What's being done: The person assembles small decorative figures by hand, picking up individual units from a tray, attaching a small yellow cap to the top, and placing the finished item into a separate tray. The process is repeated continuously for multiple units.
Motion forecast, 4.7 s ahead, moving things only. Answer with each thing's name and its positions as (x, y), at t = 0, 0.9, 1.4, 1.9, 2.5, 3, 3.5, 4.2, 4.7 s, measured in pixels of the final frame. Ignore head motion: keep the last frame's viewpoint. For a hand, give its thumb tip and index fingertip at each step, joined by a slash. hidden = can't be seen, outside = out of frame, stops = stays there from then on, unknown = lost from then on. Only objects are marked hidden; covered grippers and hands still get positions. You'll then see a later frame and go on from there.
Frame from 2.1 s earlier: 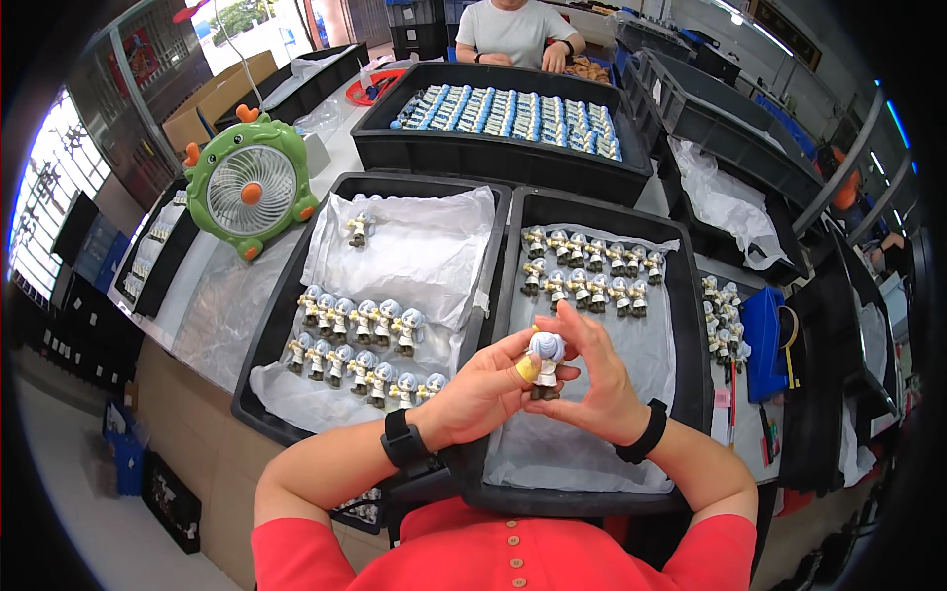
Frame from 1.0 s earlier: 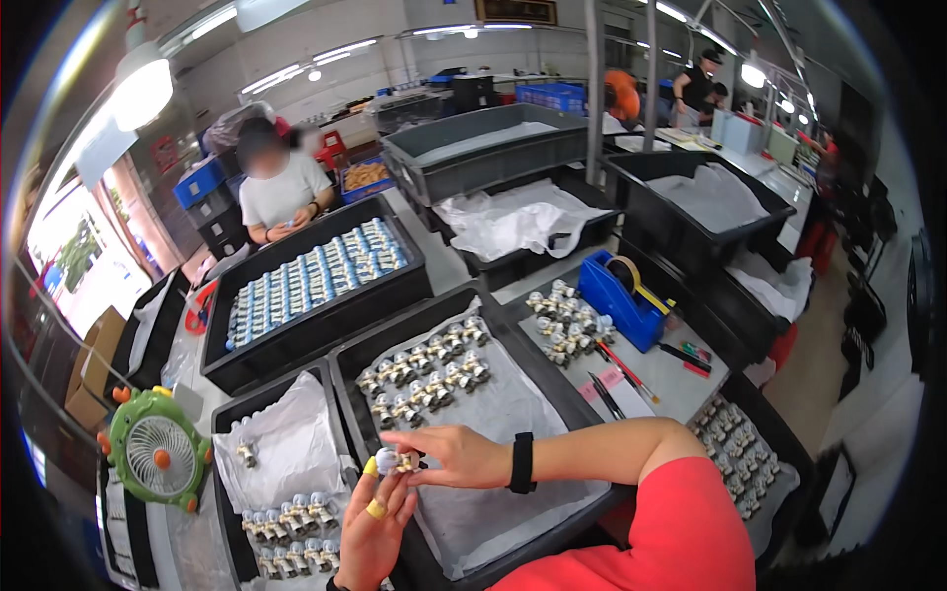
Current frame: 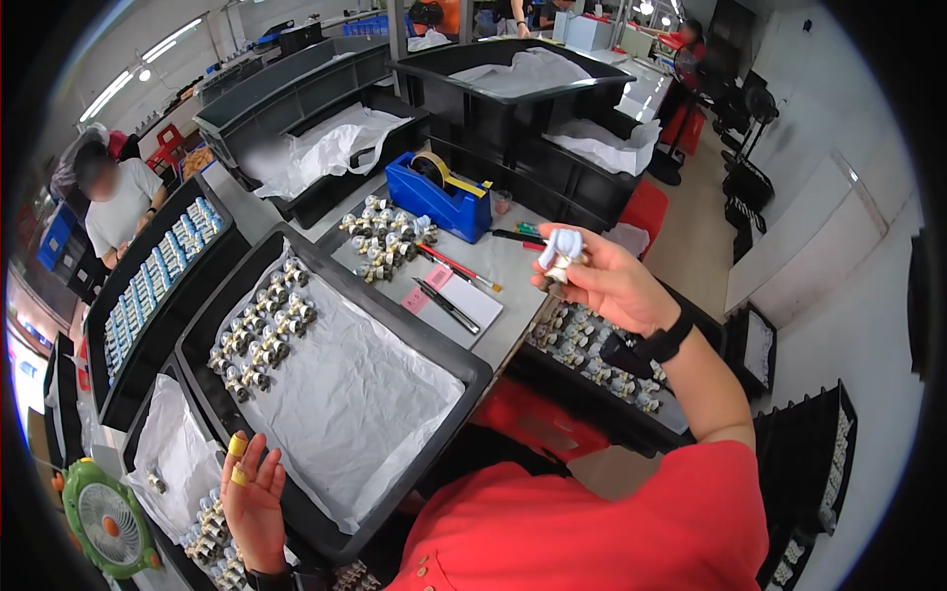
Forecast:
white figurine with pale blue hair: (559, 259) (228, 456) (226, 449) (221, 375) (688, 345) (657, 403) (650, 403) (659, 402) (669, 398)
left hand: (233, 467)/(238, 435) (254, 465)/(231, 423) (249, 458)/(231, 427) (249, 468)/(233, 433) (232, 471)/(224, 439) (226, 463)/(219, 436) (223, 460)/(218, 437) (236, 461)/(233, 438) (240, 459)/(237, 438)
right hand: (565, 267)/(540, 228) (265, 458)/(230, 418) (259, 451)/(232, 426) (248, 386)/(222, 349) (686, 359)/(687, 338) (664, 417)/(660, 400) (649, 421)/(650, 406) (657, 417)/(657, 406) (678, 404)/(678, 398)

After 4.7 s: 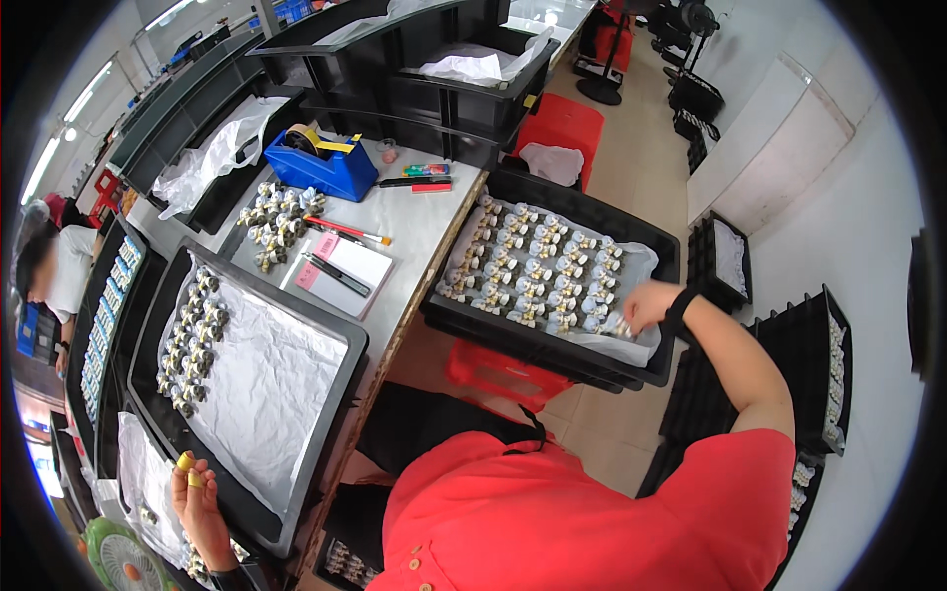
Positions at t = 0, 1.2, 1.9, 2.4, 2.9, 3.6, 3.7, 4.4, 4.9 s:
white figurine with pale blue hair: (621, 327) hidden (635, 257) stops
left hand: (190, 473)/(186, 453) (210, 451)/(208, 433) (186, 477)/(181, 457) stops
right hand: (637, 331)/(637, 324) (656, 268)/(659, 254) (648, 259)/(647, 255) (614, 320)/(615, 311) (606, 345)/(606, 332) (608, 319)/(610, 311) (607, 319)/(610, 312) (606, 341)/(610, 330) (620, 312)/(627, 304)

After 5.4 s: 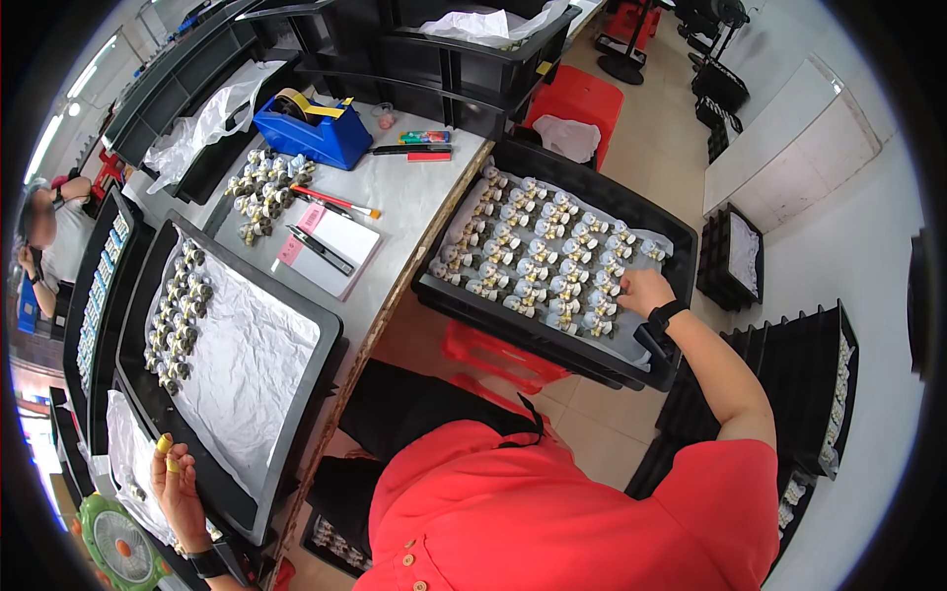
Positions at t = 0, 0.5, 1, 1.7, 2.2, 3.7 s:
white figurine with pale blue hair: (200, 293) (200, 293) (200, 293) (200, 293) (217, 269) (135, 397)
left hand: (169, 457)/(164, 434) (170, 454)/(166, 431) (153, 538)/(132, 489) unknown
right hand: (622, 299)/(627, 289) (630, 280)/(634, 270) (571, 209)/(566, 201) (104, 321)/(98, 308) (228, 276)/(204, 263) (160, 421)/(120, 366)

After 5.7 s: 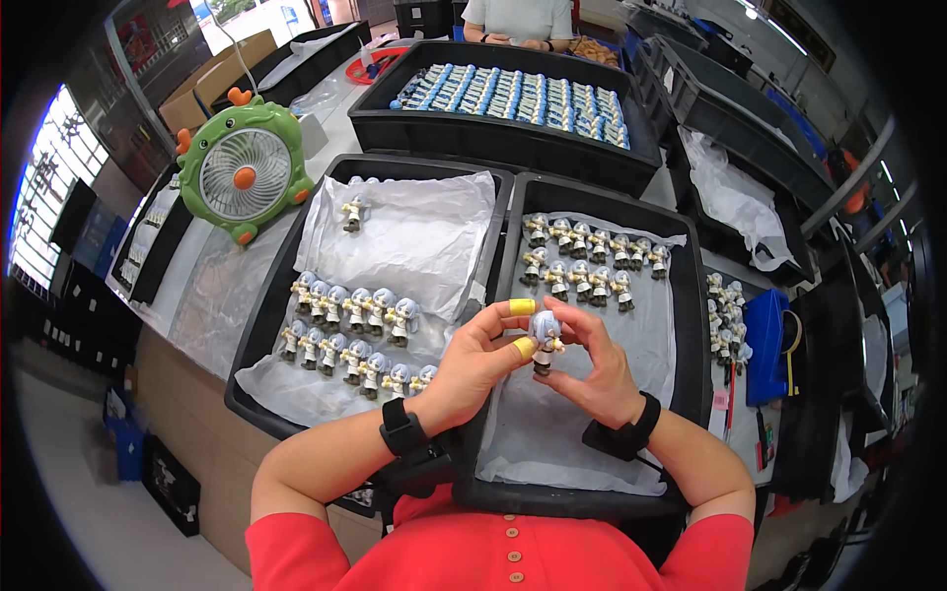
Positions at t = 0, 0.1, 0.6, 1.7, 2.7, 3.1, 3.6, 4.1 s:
white figurine with pale blue hair: (546, 341) (548, 340) (544, 347) (543, 342) (565, 323) (568, 316) (541, 350) (520, 320)
left hand: (531, 342)/(534, 307) (538, 347)/(540, 308) (522, 336)/(543, 306) (522, 328)/(545, 306) (531, 335)/(540, 300) (531, 334)/(543, 297) (553, 352)/(550, 315) (523, 323)/(531, 282)
right hand: (541, 377)/(554, 310) (544, 376)/(557, 313) (542, 381)/(561, 306) (540, 385)/(555, 305) (565, 362)/(560, 292) (580, 350)/(561, 290) (549, 381)/(556, 317) (558, 373)/(570, 304)

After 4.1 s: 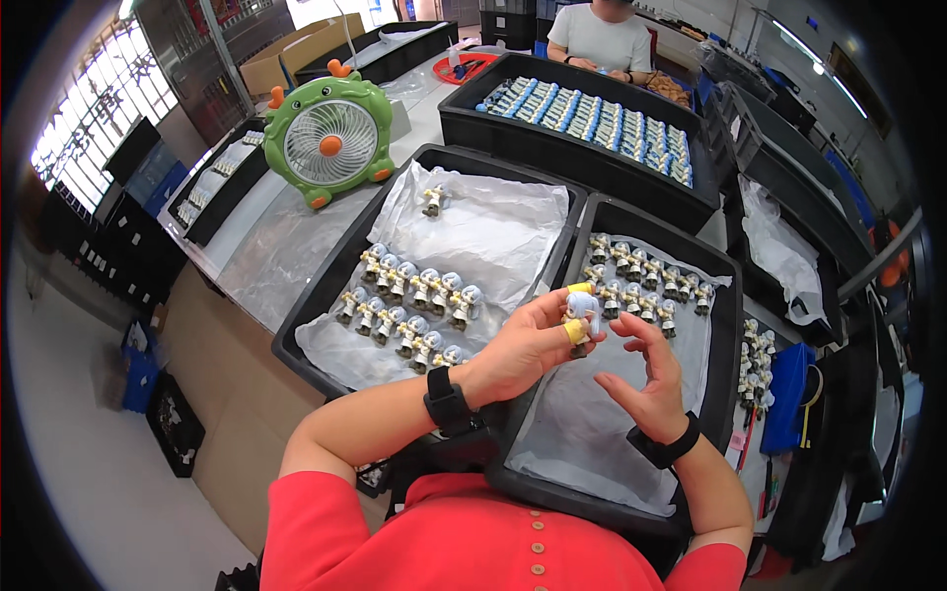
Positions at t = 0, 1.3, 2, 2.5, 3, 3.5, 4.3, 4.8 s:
white figurine with pale blue hair: (580, 321) (495, 306) (494, 329) (500, 323) (490, 318) stops
left hand: (583, 323)/(594, 290) (490, 311)/(489, 294) (490, 326)/(482, 309) (493, 322)/(485, 310) (467, 292)/(475, 276) (395, 341)/(409, 311) (357, 374)/(365, 346) (354, 387)/(370, 366)
right hand: (602, 378)/(626, 316) (608, 352)/(604, 336) (532, 269)/(527, 263) (535, 269)/(520, 257) (536, 275)/(525, 259) (509, 330)/(481, 311) (577, 342)/(568, 321) (598, 388)/(591, 367)

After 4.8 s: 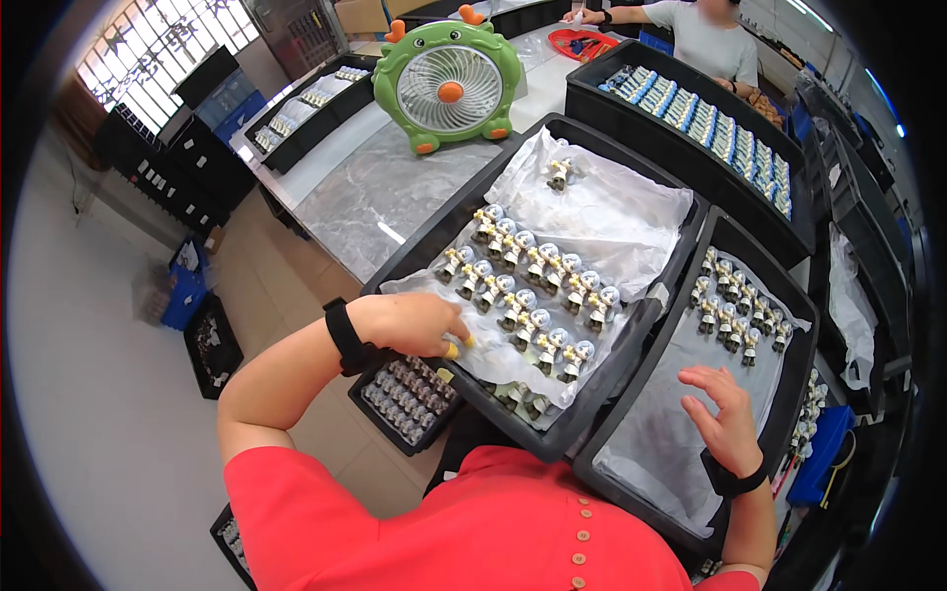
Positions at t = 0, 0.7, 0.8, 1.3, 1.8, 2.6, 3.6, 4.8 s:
white figurine with pale blue hair: (558, 173) (558, 173) (558, 173) (558, 173) (556, 176) (608, 183) (733, 380) (728, 378)
left hand: (447, 352)/(465, 331) (468, 326)/(487, 292) (471, 321)/(492, 284) (488, 307)/(506, 277) (543, 197)/(546, 187) (599, 204)/(613, 168) (556, 156)/(574, 136) (478, 163)/(488, 152)
right hand: (688, 402)/(687, 379) (681, 406)/(680, 383) (681, 407)/(680, 384) (681, 408)/(681, 385) (678, 396)/(673, 376) (698, 395)/(700, 359) (739, 379)/(735, 349) (736, 378)/(731, 350)

